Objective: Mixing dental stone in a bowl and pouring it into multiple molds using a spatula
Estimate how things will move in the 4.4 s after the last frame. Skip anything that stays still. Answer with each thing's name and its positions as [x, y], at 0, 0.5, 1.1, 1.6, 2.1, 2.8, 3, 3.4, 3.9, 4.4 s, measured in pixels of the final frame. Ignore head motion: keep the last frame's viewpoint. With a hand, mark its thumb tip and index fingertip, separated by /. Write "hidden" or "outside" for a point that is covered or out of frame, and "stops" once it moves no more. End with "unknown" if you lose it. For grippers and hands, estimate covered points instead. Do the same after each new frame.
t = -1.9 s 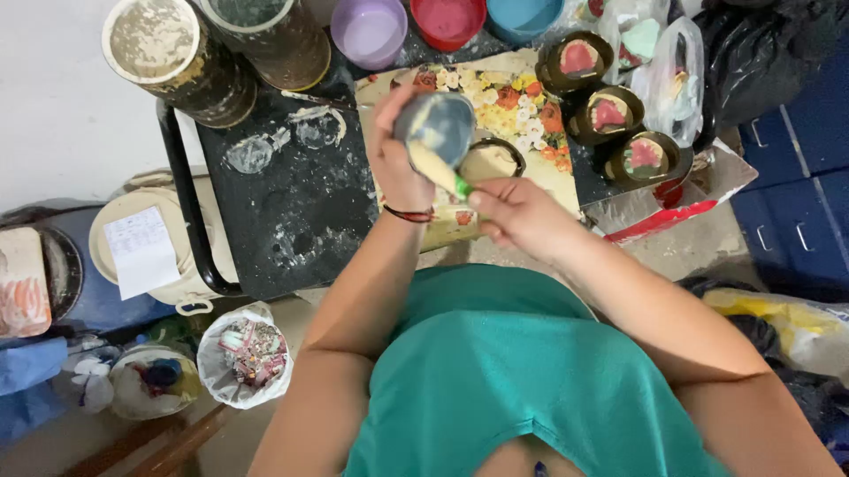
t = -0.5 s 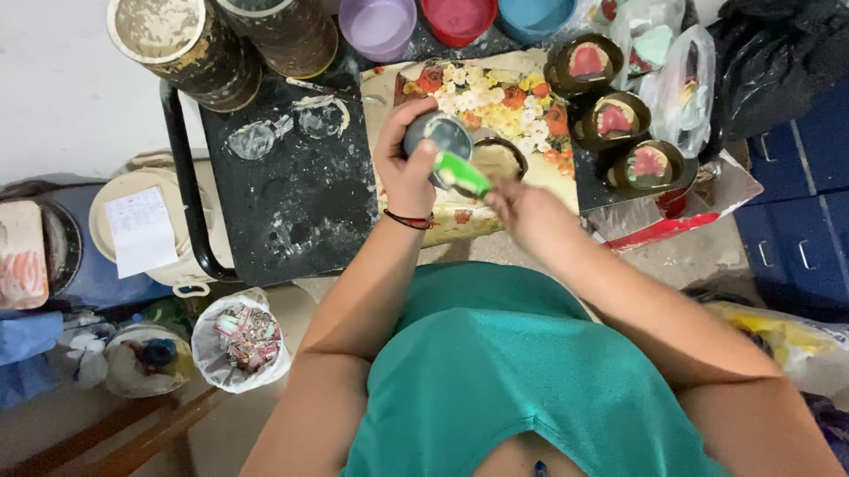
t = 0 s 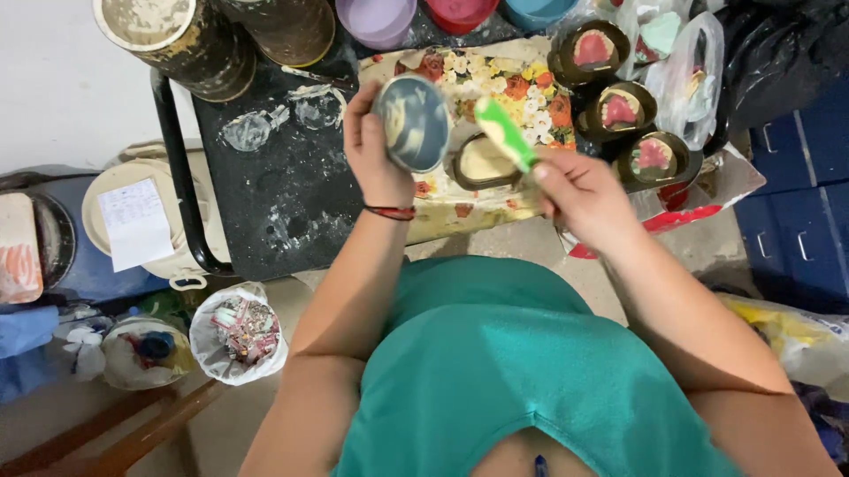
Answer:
gray-blue mixing bowl: [413, 123] [409, 149] [316, 155] stops
green spatula: [512, 142] [440, 161] [372, 131] [310, 157] stops
left hand: [374, 117]/[374, 91] [365, 139]/[386, 126] [291, 171]/[290, 158] [349, 229]/[352, 220] [459, 169]/[445, 166] [461, 155]/[454, 156] [460, 151]/[451, 150] [461, 157]/[451, 154] stops
right hand: [538, 171]/[515, 167] [468, 167]/[444, 156] [366, 155]/[360, 148] [347, 167]/[330, 144] [525, 153]/[526, 151] [521, 157]/[520, 157] stops

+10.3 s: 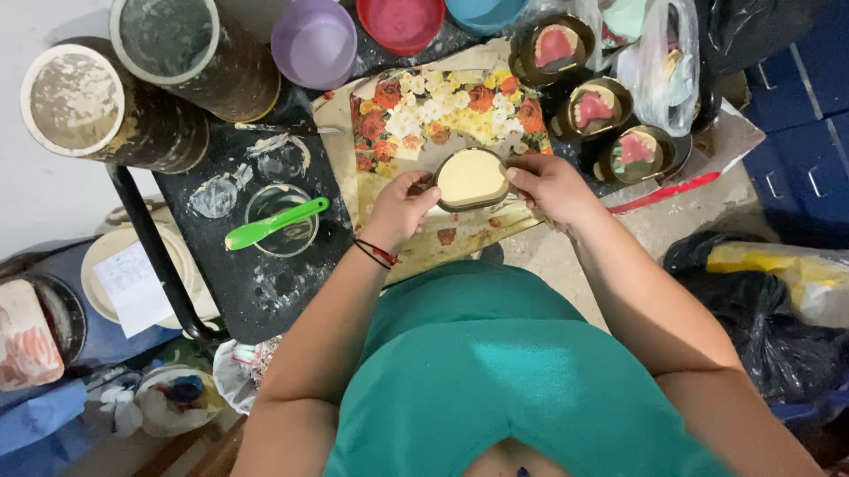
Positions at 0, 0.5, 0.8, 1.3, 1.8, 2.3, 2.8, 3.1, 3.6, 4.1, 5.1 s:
brass mold with cream dental stone: [471, 179] [470, 180] [467, 180] [458, 197] [458, 197] [458, 197] [458, 197] [458, 197] [458, 197] [458, 197] [472, 177]
left hand: [439, 188]/[428, 181] [438, 189]/[426, 179] [428, 198]/[406, 177] [260, 239]/[211, 212] [314, 241]/[261, 184] [327, 245]/[271, 183] [332, 247]/[272, 182] [334, 252]/[255, 181] [324, 234]/[257, 182] [342, 253]/[249, 187] [416, 225]/[395, 203]
right hand: [507, 174]/[505, 164] [511, 173]/[508, 165] [495, 166]/[502, 166] [379, 167]/[411, 198] [363, 236]/[306, 234] [459, 221]/[439, 234] [541, 196]/[567, 198] [399, 205]/[373, 201] [350, 247]/[317, 224] [387, 251]/[343, 227] [514, 169]/[513, 162]

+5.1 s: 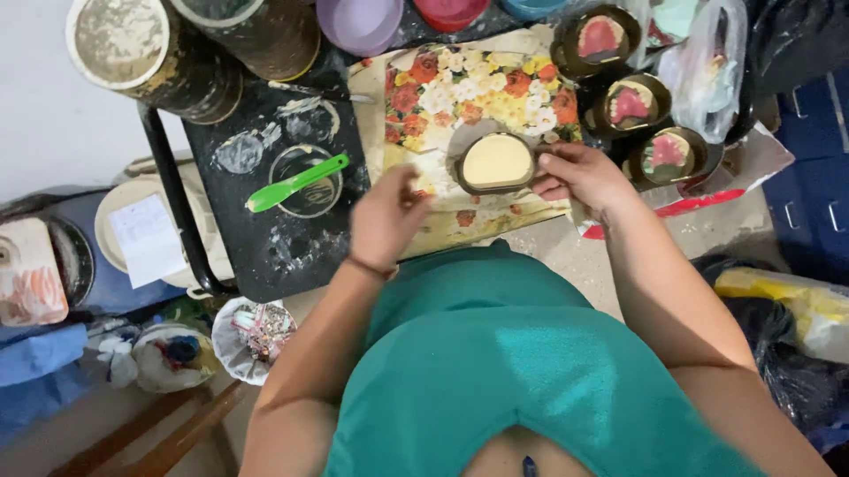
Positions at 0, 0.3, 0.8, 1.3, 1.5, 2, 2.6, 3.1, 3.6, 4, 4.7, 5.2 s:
left hand: [437, 201]/[419, 177] [470, 173]/[455, 168] [469, 166]/[459, 160] [465, 168]/[461, 164] [466, 165]/[458, 162] [470, 165]/[460, 159] stops

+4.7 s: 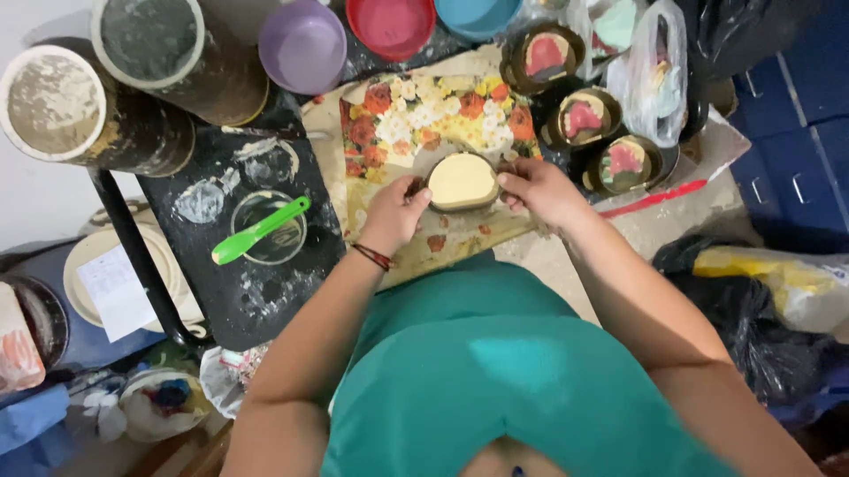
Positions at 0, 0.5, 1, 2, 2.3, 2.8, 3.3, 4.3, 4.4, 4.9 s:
left hand: [431, 191]/[422, 184] [435, 191]/[419, 182] [344, 225]/[313, 190] [312, 237]/[247, 184] [308, 234]/[254, 180] [423, 204]/[410, 186] [433, 192]/[423, 187] [440, 194]/[424, 187] stops
right hand: [499, 177]/[499, 181] [496, 178]/[496, 181] [459, 152]/[486, 166] [317, 253]/[284, 239] [357, 252]/[307, 232] [504, 181]/[510, 165] [501, 176]/[501, 173] [506, 178]/[503, 177] stops

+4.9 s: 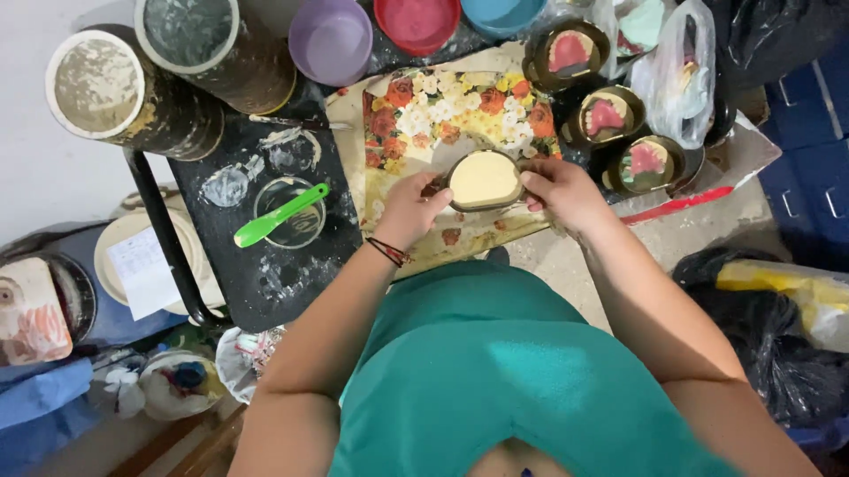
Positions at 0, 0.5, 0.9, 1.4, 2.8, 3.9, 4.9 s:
thin metal wax knife: [300, 122] [300, 122] [300, 122] [300, 122] [300, 122] [300, 122] [571, 161]
left hand: [456, 189]/[439, 181] [451, 190]/[440, 184] [447, 188]/[439, 186] [448, 189]/[438, 185] [310, 222]/[268, 174] [375, 279]/[343, 241] [430, 272]/[421, 232]
right hand: [523, 176]/[522, 173] [519, 177]/[517, 175] [515, 175]/[513, 176] [516, 173]/[513, 175] [356, 240]/[320, 224] [331, 136]/[323, 133] [535, 167]/[535, 156]

